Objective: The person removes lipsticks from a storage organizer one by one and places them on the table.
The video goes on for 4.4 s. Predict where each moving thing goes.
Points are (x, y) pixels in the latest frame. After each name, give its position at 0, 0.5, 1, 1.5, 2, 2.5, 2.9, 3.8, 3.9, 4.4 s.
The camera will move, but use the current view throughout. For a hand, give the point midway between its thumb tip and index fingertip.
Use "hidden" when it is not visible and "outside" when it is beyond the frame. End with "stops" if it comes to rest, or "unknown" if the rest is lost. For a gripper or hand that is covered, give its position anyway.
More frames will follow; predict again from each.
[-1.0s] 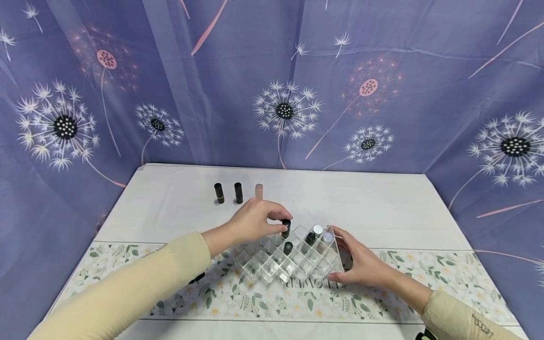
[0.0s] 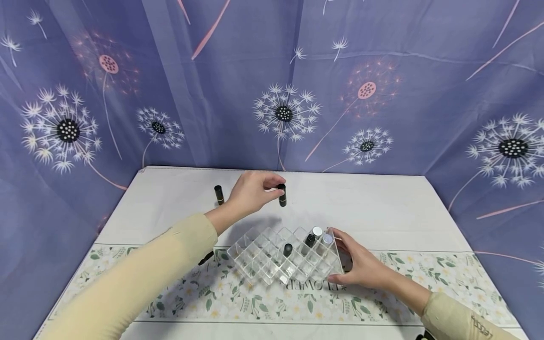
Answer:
left hand: (288, 187) (288, 185) (288, 186) (287, 186) (288, 187) (286, 188) (287, 186) (287, 192) (286, 198) (284, 220)

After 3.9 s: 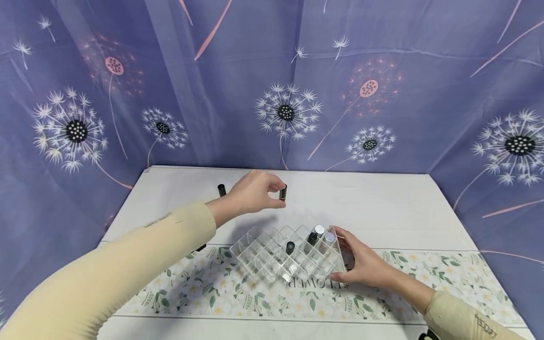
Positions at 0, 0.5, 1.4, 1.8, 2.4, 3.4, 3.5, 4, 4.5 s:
black lipstick with label: (290, 248) (290, 248) (290, 248) (290, 248) (289, 247) (292, 228) (293, 223) (297, 197) (298, 189)
left hand: (288, 196) (286, 219) (295, 244) (295, 246) (295, 249) (297, 220) (298, 215) (301, 189) (304, 181)

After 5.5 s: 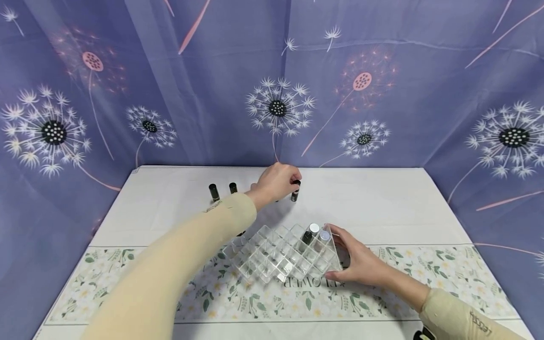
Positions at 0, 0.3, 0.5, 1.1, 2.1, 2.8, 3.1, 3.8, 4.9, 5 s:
left hand: (303, 182) (303, 182) (303, 182) (303, 184) (301, 186) (284, 190) (263, 198) (239, 223) (242, 248) (243, 249)

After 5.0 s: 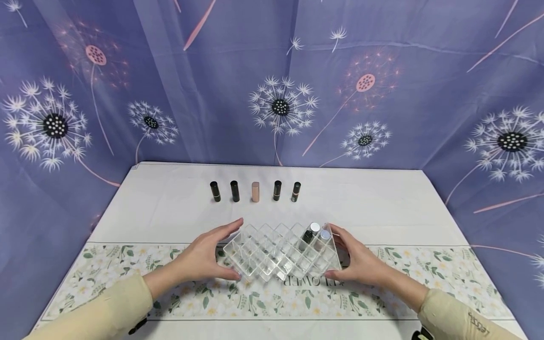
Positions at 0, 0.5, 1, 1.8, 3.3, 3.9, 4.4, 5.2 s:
right hand: (328, 248) (328, 248) (329, 250) (334, 233) (309, 234) (308, 234) (309, 233) (311, 220)

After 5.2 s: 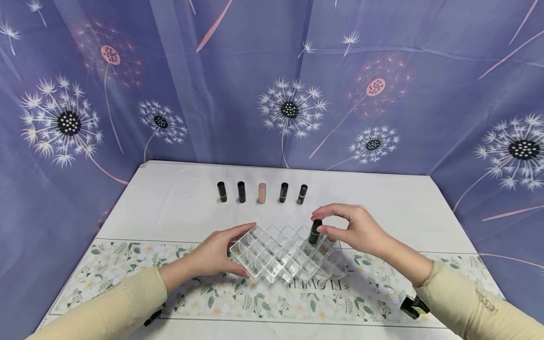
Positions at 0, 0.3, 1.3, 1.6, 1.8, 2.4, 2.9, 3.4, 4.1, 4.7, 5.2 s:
black lipstick: (315, 231) (318, 221) (324, 195) (322, 195) (321, 194) stops
right hand: (319, 223) (324, 212) (328, 187) (327, 186) (325, 186) (323, 186) (323, 188) (322, 188) (330, 189) (331, 201) (329, 213)

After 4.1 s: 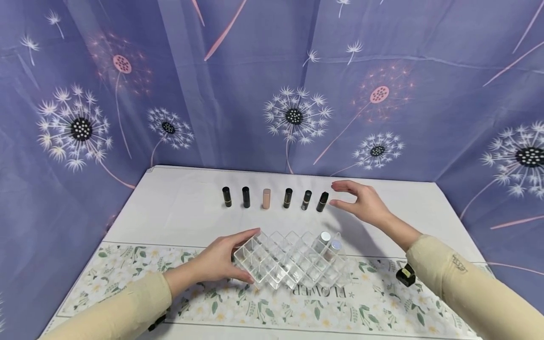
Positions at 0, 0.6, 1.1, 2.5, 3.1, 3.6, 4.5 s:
right hand: (334, 194) (335, 207) (333, 218) (326, 237) (326, 238) (325, 239) (327, 232)

